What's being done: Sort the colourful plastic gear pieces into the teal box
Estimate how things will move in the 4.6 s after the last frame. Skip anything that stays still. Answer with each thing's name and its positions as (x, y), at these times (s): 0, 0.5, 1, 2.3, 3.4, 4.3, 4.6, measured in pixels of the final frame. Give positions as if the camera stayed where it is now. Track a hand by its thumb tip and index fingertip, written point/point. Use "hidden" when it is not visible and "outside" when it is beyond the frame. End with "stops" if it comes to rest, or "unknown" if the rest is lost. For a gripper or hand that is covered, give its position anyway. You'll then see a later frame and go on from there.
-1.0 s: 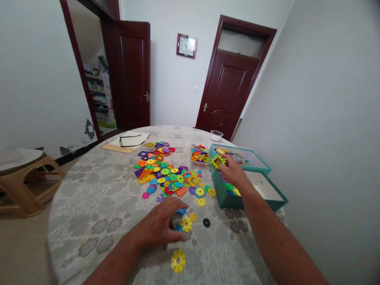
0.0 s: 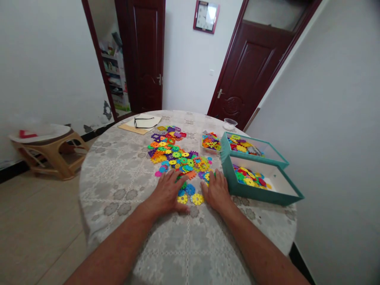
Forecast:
handful of mostly yellow gears: hidden hidden hidden hidden (199, 190) (191, 188) (192, 184)
left hand: (188, 210)/(188, 178) (189, 194)/(188, 178) (177, 192)/(176, 181) (184, 192)/(187, 176) (179, 188)/(180, 187) (185, 190)/(188, 186) (185, 191)/(189, 187)
right hand: (204, 183)/(210, 172) (201, 187)/(196, 176) (206, 191)/(205, 185) (202, 185)/(200, 180) (241, 150)/(237, 145) (191, 195)/(191, 181) (196, 189)/(192, 183)

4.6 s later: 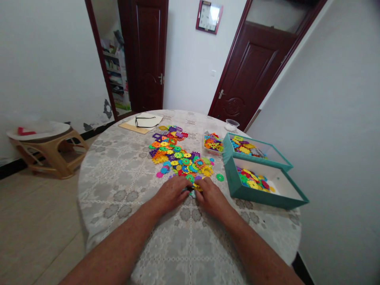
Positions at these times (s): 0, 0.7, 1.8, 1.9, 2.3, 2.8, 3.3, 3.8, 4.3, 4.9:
handful of orange and yellow gears: hidden hidden hidden hidden hidden hidden hidden hidden (209, 181) (204, 193)
left hand: (187, 193)/(191, 189) (186, 190)/(191, 180) (187, 189)/(189, 185) (187, 189)/(189, 185) (187, 189)/(189, 182) (185, 185)/(188, 184) (184, 184)/(187, 178) (184, 184)/(187, 184) stops
right hand: (198, 191)/(194, 185) (204, 184)/(198, 180) (215, 180)/(209, 171) (209, 181)/(206, 172) (202, 186)/(202, 184) (203, 178)/(203, 168) (205, 185)/(204, 181) (202, 180)/(204, 177) (212, 177)/(211, 175) (206, 202)/(199, 187)

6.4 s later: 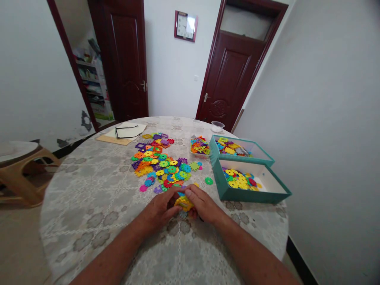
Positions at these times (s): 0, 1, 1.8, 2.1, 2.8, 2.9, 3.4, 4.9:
small black gear: (203, 218) (203, 218) (203, 218) (203, 218) (203, 222) (202, 224) (204, 225) hidden
handful of orange and yellow gears: (185, 202) (230, 143) hidden hidden hidden hidden hidden hidden
small dark blue gear: hidden hidden (156, 211) (156, 211) (169, 207) (170, 206) (179, 203) hidden
left hand: (180, 208)/(185, 192) (161, 193)/(163, 188) (153, 189)/(156, 188) (157, 193)/(160, 191) (165, 215)/(169, 213) (172, 213)/(177, 209) (179, 208)/(178, 203) (185, 205)/(181, 201)
right hand: (186, 191)/(185, 199) (227, 144)/(228, 140) (205, 188)/(203, 183) (196, 197)/(191, 184) (204, 222)/(203, 221) (204, 224)/(204, 222) (206, 231)/(204, 226) (186, 204)/(189, 202)

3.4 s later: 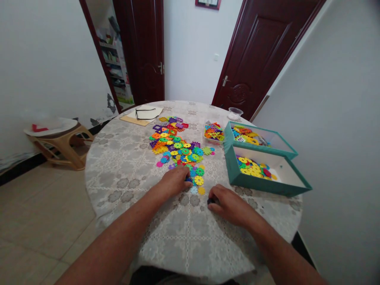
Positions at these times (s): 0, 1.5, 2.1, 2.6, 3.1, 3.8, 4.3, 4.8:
stack of green and yellow gears: (197, 180) (198, 179) (243, 168) hidden hidden hidden hidden hidden
small yellow gear: (201, 191) (201, 191) (201, 191) (200, 192) (197, 183) (193, 184) hidden hidden
left hand: (189, 185)/(188, 180) (195, 182)/(191, 178) (183, 182)/(185, 178) (182, 184)/(183, 181) (187, 184)/(190, 180) (187, 184)/(187, 183) (184, 172)/(188, 172) (188, 176)/(193, 171)
right hand: (212, 207)/(211, 203) (196, 181)/(198, 180) (234, 162)/(232, 159) (202, 194)/(201, 193) (198, 185)/(197, 184) (193, 186)/(188, 182) (211, 168)/(211, 168) (202, 174)/(199, 164)

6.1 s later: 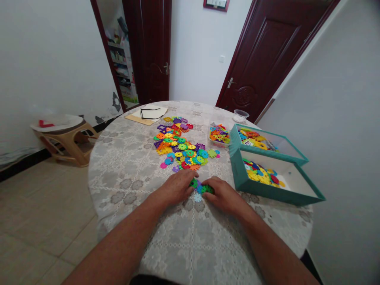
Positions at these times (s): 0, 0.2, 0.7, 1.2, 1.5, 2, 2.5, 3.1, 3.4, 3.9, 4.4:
bunch of green and blue gears: (201, 188) (201, 188) (198, 188) (197, 189) (200, 183) (206, 181) (253, 163) hidden hidden hidden hidden
purple gear: hidden hidden hidden (195, 189) (195, 189) (195, 189) (194, 188) (193, 187) (197, 181) (238, 159) hidden
left hand: (191, 188)/(197, 180) (192, 189)/(198, 181) (189, 190)/(193, 188) (190, 189)/(193, 188) (194, 181)/(196, 183) (201, 182)/(203, 179) (194, 192)/(196, 185) (191, 192)/(197, 186) (196, 184)/(198, 183) (189, 166)/(188, 173) (158, 149)/(161, 150)
right hand: (205, 194)/(201, 189) (205, 195)/(202, 191) (203, 193)/(201, 191) (203, 195)/(200, 193) (201, 189)/(202, 189) (200, 184)/(200, 184) (248, 162)/(251, 161) (209, 197)/(209, 194) (202, 190)/(200, 185) (237, 165)/(239, 163) (202, 190)/(197, 181)

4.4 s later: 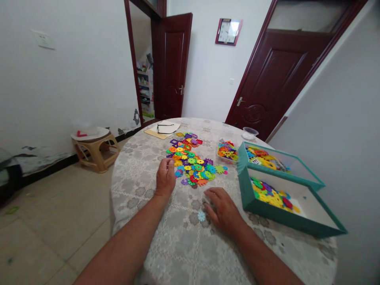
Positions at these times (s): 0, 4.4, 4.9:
left hand: (172, 161)/(174, 162) (194, 204)/(193, 202) (180, 153)/(176, 146)
right hand: (209, 204)/(205, 194) (197, 221)/(192, 204) unknown

